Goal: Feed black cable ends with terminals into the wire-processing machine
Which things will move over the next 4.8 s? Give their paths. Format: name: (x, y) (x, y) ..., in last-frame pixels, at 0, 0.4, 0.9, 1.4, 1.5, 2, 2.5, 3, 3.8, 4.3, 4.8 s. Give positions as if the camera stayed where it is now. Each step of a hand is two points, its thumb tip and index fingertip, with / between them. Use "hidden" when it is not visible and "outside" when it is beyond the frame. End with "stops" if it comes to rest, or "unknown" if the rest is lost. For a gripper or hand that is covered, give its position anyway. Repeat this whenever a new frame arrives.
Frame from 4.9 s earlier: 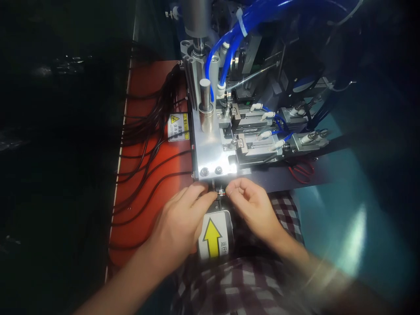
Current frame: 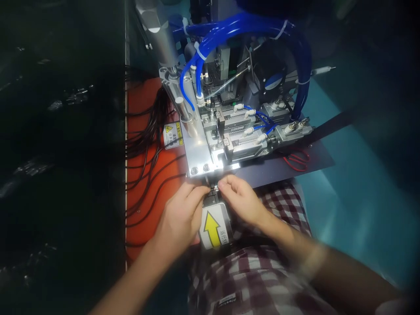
black cable with stripped end: (214, 188) (214, 190) (215, 188) (194, 197) (194, 197) hidden hidden hidden hidden hidden hidden
black cable with stripped end: hidden hidden hidden hidden hidden hidden hidden hidden (213, 290) (197, 270) (182, 251)
left hand: (198, 198)/(209, 193) (197, 199)/(210, 193) (199, 198)/(210, 193) (178, 205)/(185, 205) (180, 205)/(188, 203) (170, 218)/(189, 197) (168, 222)/(187, 203) (168, 209)/(177, 190) (179, 264)/(189, 238) (149, 182)/(118, 155) (152, 167)/(124, 151)
right hand: (221, 181)/(224, 194) (221, 183)/(225, 192) (219, 183)/(227, 193) (218, 187)/(229, 195) (219, 187)/(228, 195) (247, 196)/(253, 206) (255, 220)/(263, 228) (263, 239)/(267, 237) outside/(210, 299) unknown

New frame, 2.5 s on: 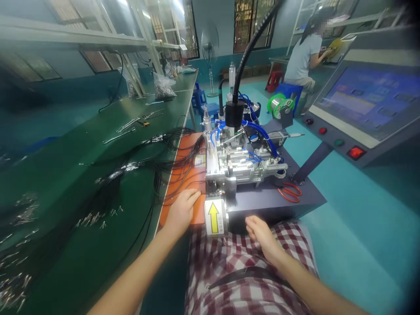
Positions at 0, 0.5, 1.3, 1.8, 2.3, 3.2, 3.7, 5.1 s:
black cable with stripped end: hidden hidden (209, 229) (203, 216) (198, 204) (219, 209) (219, 202) (218, 196)
left hand: (190, 202)/(203, 195) (192, 194)/(199, 185) (194, 217)/(201, 208) (184, 182)/(173, 166) (188, 173)/(178, 164) (216, 210)/(220, 198) (215, 209)/(217, 212) (220, 195)/(219, 199)
right hand: (245, 219)/(253, 230) (251, 235)/(257, 243) (208, 235)/(207, 233) unknown

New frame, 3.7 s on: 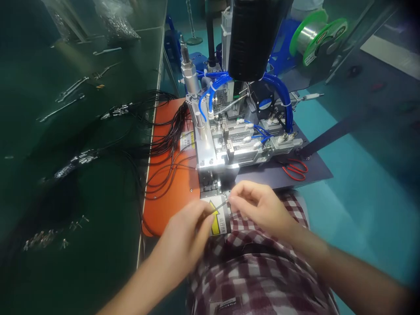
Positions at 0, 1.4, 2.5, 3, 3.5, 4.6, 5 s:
black cable with stripped end: (219, 206) (217, 194) stops
left hand: (216, 217)/(217, 218) (219, 193)/(218, 198) (220, 195)/(216, 199) (215, 194)/(213, 201) (217, 196)/(214, 201) (219, 200)/(217, 204) (218, 194)/(215, 200)
right hand: (228, 198)/(233, 207) (220, 198)/(223, 204) (220, 193)/(224, 200) (223, 188)/(223, 191) (223, 188)/(224, 194) (224, 195)/(226, 200) (218, 194)/(224, 202)

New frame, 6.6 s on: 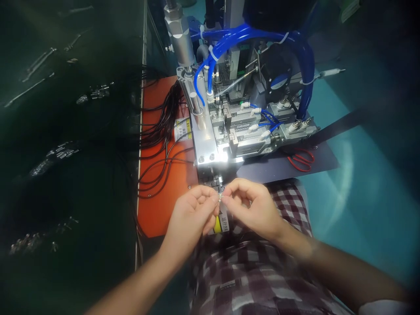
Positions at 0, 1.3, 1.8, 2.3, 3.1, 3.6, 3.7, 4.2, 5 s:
left hand: (219, 195)/(216, 207) (218, 195)/(216, 202) (221, 200)/(219, 203) (219, 196)/(216, 207) (219, 197)/(217, 205) (219, 196)/(218, 204) (220, 197)/(218, 204) (218, 194)/(215, 201) (226, 189)/(219, 199)
right hand: (223, 199)/(225, 202) (219, 197)/(224, 198) (225, 199)/(228, 204) (224, 195)/(226, 200) (225, 188)/(228, 196) (220, 194)/(223, 199) (219, 196)/(223, 199) (219, 193)/(223, 199) (228, 188)/(230, 194)

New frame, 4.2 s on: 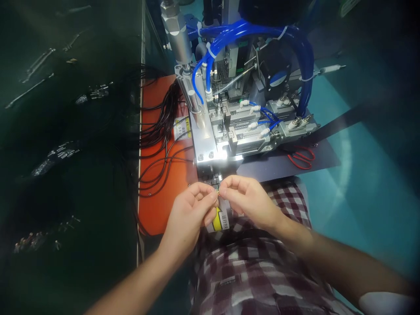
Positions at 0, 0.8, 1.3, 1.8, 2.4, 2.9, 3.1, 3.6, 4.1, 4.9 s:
black cable with stripped end: (218, 191) (222, 188) (225, 187) (221, 186) (221, 184) (220, 177) stops
left hand: (218, 192)/(215, 199) (225, 186)/(219, 197) (225, 189)/(221, 198) (222, 186)/(217, 195) (221, 186)/(219, 191) (209, 184)/(219, 180) (209, 185)/(217, 177) (208, 186)/(217, 180) (203, 187)/(218, 180) (210, 185)/(218, 181)
right hand: (219, 191)/(223, 197) (227, 186)/(229, 191) (225, 184)/(231, 191) (225, 185)/(230, 195) (223, 182)/(229, 192) (221, 174)/(228, 183) stops

